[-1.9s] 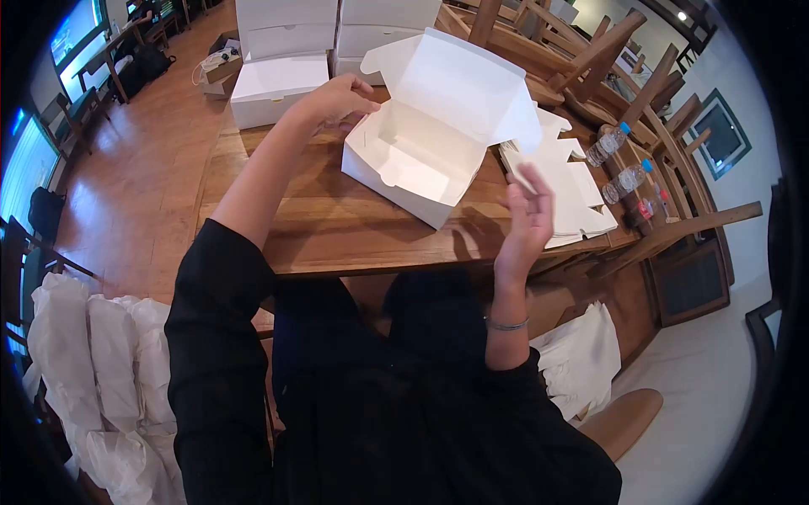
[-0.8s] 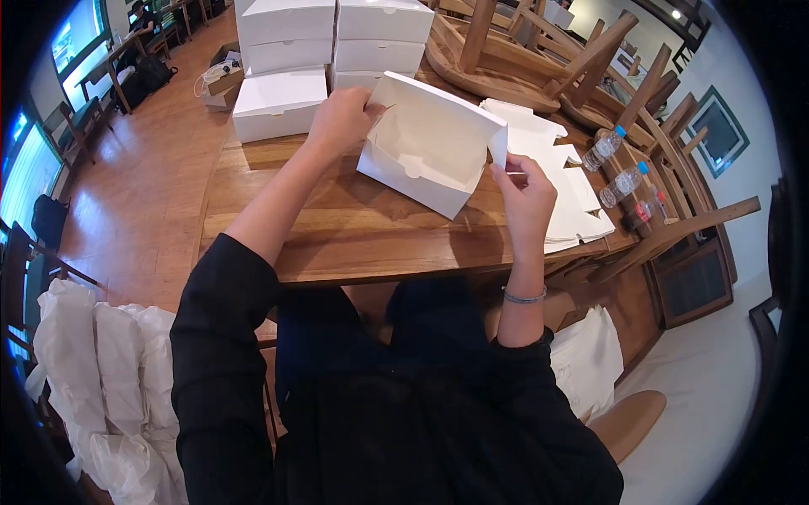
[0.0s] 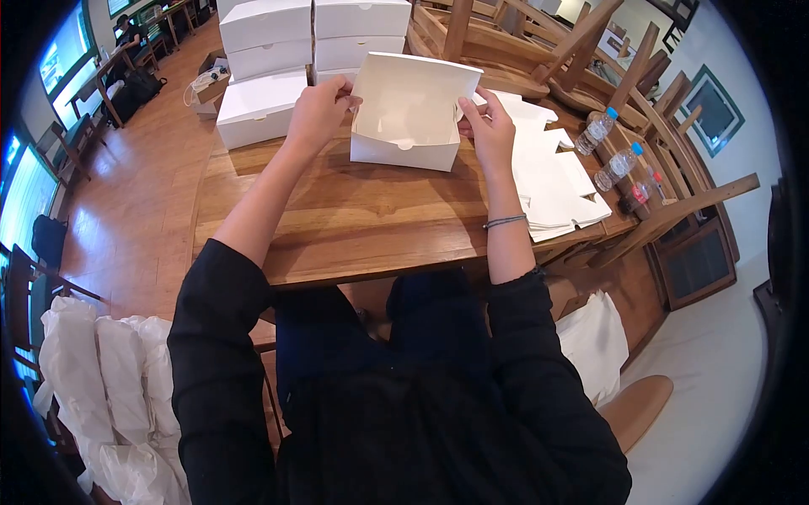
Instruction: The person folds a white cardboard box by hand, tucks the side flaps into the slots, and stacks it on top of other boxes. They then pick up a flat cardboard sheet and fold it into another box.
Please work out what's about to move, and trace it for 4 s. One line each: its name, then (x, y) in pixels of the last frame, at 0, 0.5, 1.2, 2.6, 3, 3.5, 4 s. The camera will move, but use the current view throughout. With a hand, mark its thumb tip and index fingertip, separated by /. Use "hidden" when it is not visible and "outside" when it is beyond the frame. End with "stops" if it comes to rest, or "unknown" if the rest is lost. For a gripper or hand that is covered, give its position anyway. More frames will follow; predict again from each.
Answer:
white cardboard box: (408, 119) (408, 122) (408, 126) (391, 122) (391, 121) (386, 125) (387, 127)
left hand: (353, 98)/(353, 93) (358, 102)/(354, 100) (359, 105)/(349, 104) (343, 98)/(337, 100) stops
right hand: (463, 98)/(471, 86) (468, 101)/(472, 85) (462, 115)/(467, 102) (449, 107)/(449, 100) (452, 103)/(448, 98) (438, 117)/(446, 114) (434, 123)/(445, 120)

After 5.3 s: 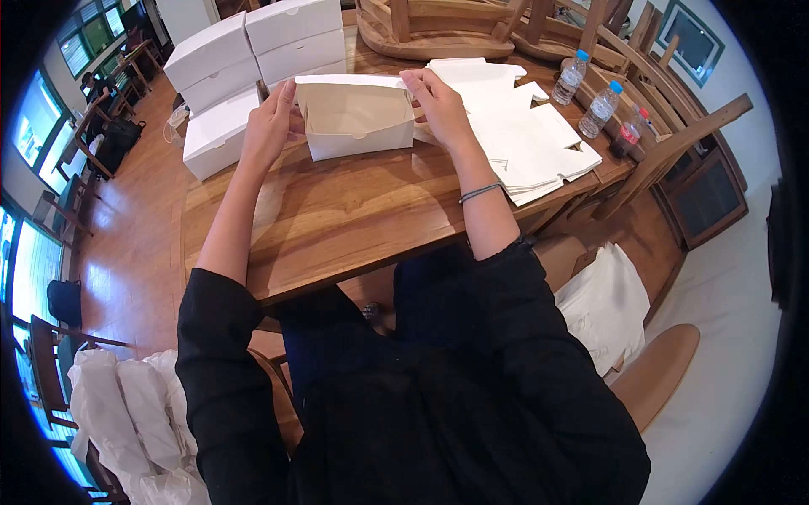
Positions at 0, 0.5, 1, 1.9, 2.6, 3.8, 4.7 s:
white cardboard box: (358, 119) (358, 119) (358, 118) (369, 115) (368, 115) (378, 108) (370, 116)
left hand: (290, 80)/(298, 90) (301, 100)/(301, 88) (299, 109)/(303, 86) (340, 123)/(333, 95) (342, 125)/(329, 97) (361, 126)/(354, 89) (320, 98)/(326, 81)
right hand: (404, 75)/(402, 83) (403, 76)/(402, 83) (407, 74)/(401, 80) (354, 118)/(367, 111) (353, 124)/(364, 119) (359, 124)/(359, 122) (413, 79)/(414, 80)

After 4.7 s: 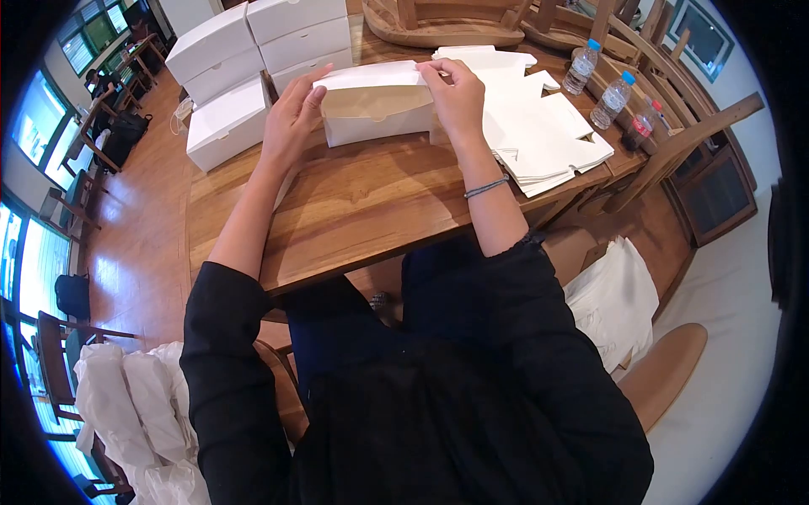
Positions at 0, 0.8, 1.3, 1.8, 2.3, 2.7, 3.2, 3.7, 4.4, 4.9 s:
white cardboard box: (375, 104) (362, 99) (363, 99) (368, 99) (371, 101) (372, 103) (370, 101) (363, 95) stops
left hand: (324, 86)/(330, 69) (327, 108)/(333, 82) (318, 107)/(324, 78) (317, 101)/(319, 79) (319, 102)/(320, 84) (318, 103)/(326, 93) (317, 113)/(325, 94) (338, 120)/(339, 89) (335, 115)/(340, 92) (346, 127)/(345, 93)
right hand: (420, 66)/(421, 66) (402, 97)/(400, 81) (402, 95)/(406, 88) (392, 103)/(407, 92) (388, 113)/(402, 77) (393, 116)/(400, 83) (395, 100)/(396, 92) (393, 112)/(388, 86) (393, 104)/(388, 89) (386, 108)/(387, 93)

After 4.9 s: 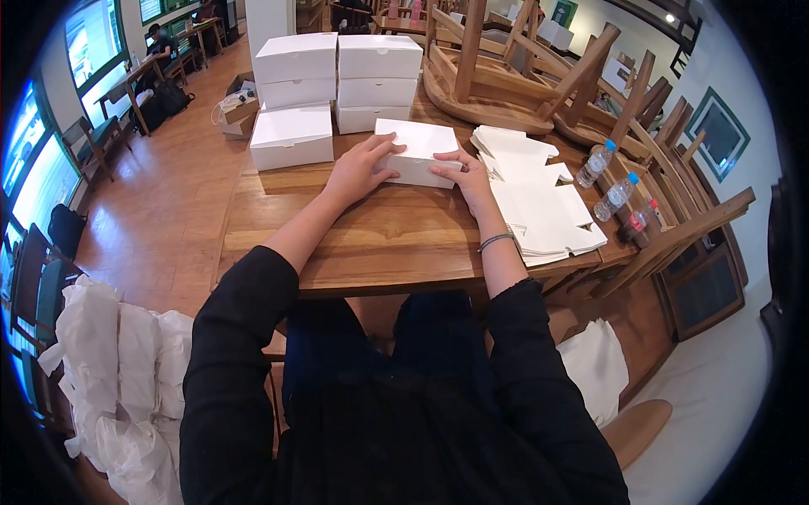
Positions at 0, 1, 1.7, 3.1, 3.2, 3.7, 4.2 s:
white cardboard box: (416, 153) (414, 150) (345, 71) (295, 109) stops
left hand: (396, 175)/(404, 146) (389, 171)/(389, 133) (334, 109)/(284, 65) (271, 110)/(253, 99) stops
right hand: (431, 169)/(435, 156) (433, 170)/(434, 157) (366, 106)/(417, 66) (305, 125)/(347, 84) (305, 125)/(347, 83) (304, 126)/(339, 87) (303, 124)/(338, 88)

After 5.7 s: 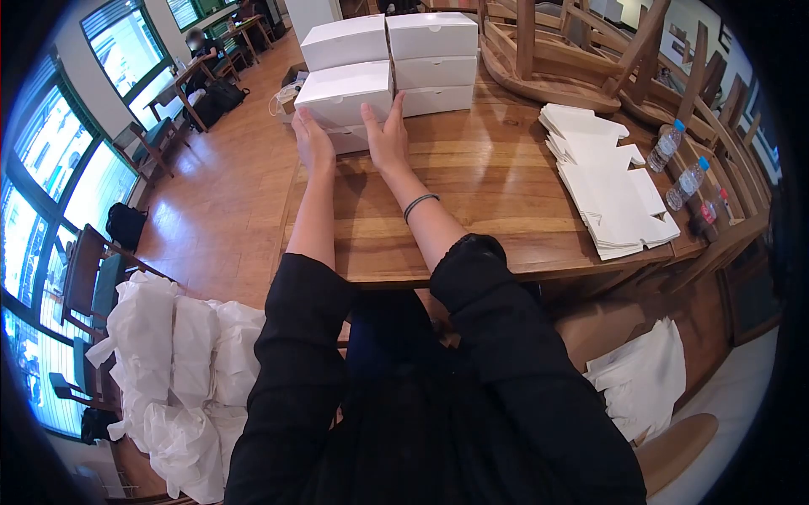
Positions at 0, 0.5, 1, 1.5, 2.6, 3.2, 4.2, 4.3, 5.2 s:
flat white cardboard sheet: (605, 181) (605, 181) (605, 181) (605, 181) (605, 181) (612, 179) (612, 177) (614, 176) (625, 94)
left hand: (299, 106)/(300, 108) (297, 107)/(297, 108) (342, 98)/(329, 70) (397, 117)/(410, 111) (396, 117)/(408, 113) (396, 116)/(408, 114) (397, 116)/(408, 116) (396, 116)/(407, 116) (396, 112)/(408, 107)
right hand: (362, 104)/(406, 92) (363, 104)/(406, 92) (527, 140)/(548, 104) (579, 202)/(596, 219) (575, 195)/(594, 216) (594, 184)/(596, 213) (597, 196)/(601, 194) (604, 191)/(607, 188) (649, 153)/(653, 135)

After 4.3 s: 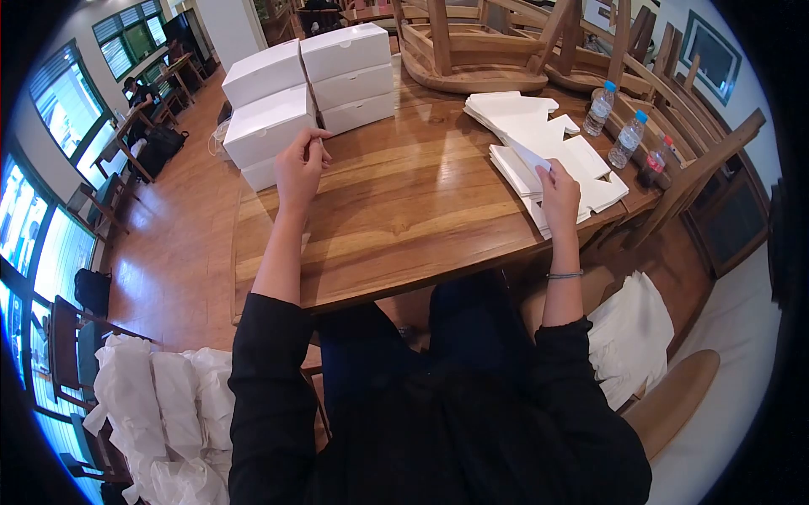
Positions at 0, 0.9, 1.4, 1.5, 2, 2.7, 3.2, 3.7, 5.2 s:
flat white cardboard sheet: (547, 150) (537, 68) (434, 170) (432, 175) (425, 187) (417, 189) (421, 186) (418, 186) (408, 178)
left hand: (317, 139)/(328, 136) (316, 136)/(326, 128) (395, 186)/(395, 165) (393, 195)/(394, 176) (411, 209)/(410, 191) (406, 203)/(406, 186) (411, 205)/(411, 183) (412, 199)/(411, 185) (376, 198)/(371, 171)
right hand: (539, 167)/(542, 163) (569, 120)/(571, 101) (429, 207)/(426, 194) (432, 207)/(431, 197) (434, 226)/(433, 219) (438, 298)/(441, 268) (456, 246)/(455, 232) (458, 227)/(462, 223) (431, 213)/(433, 203)

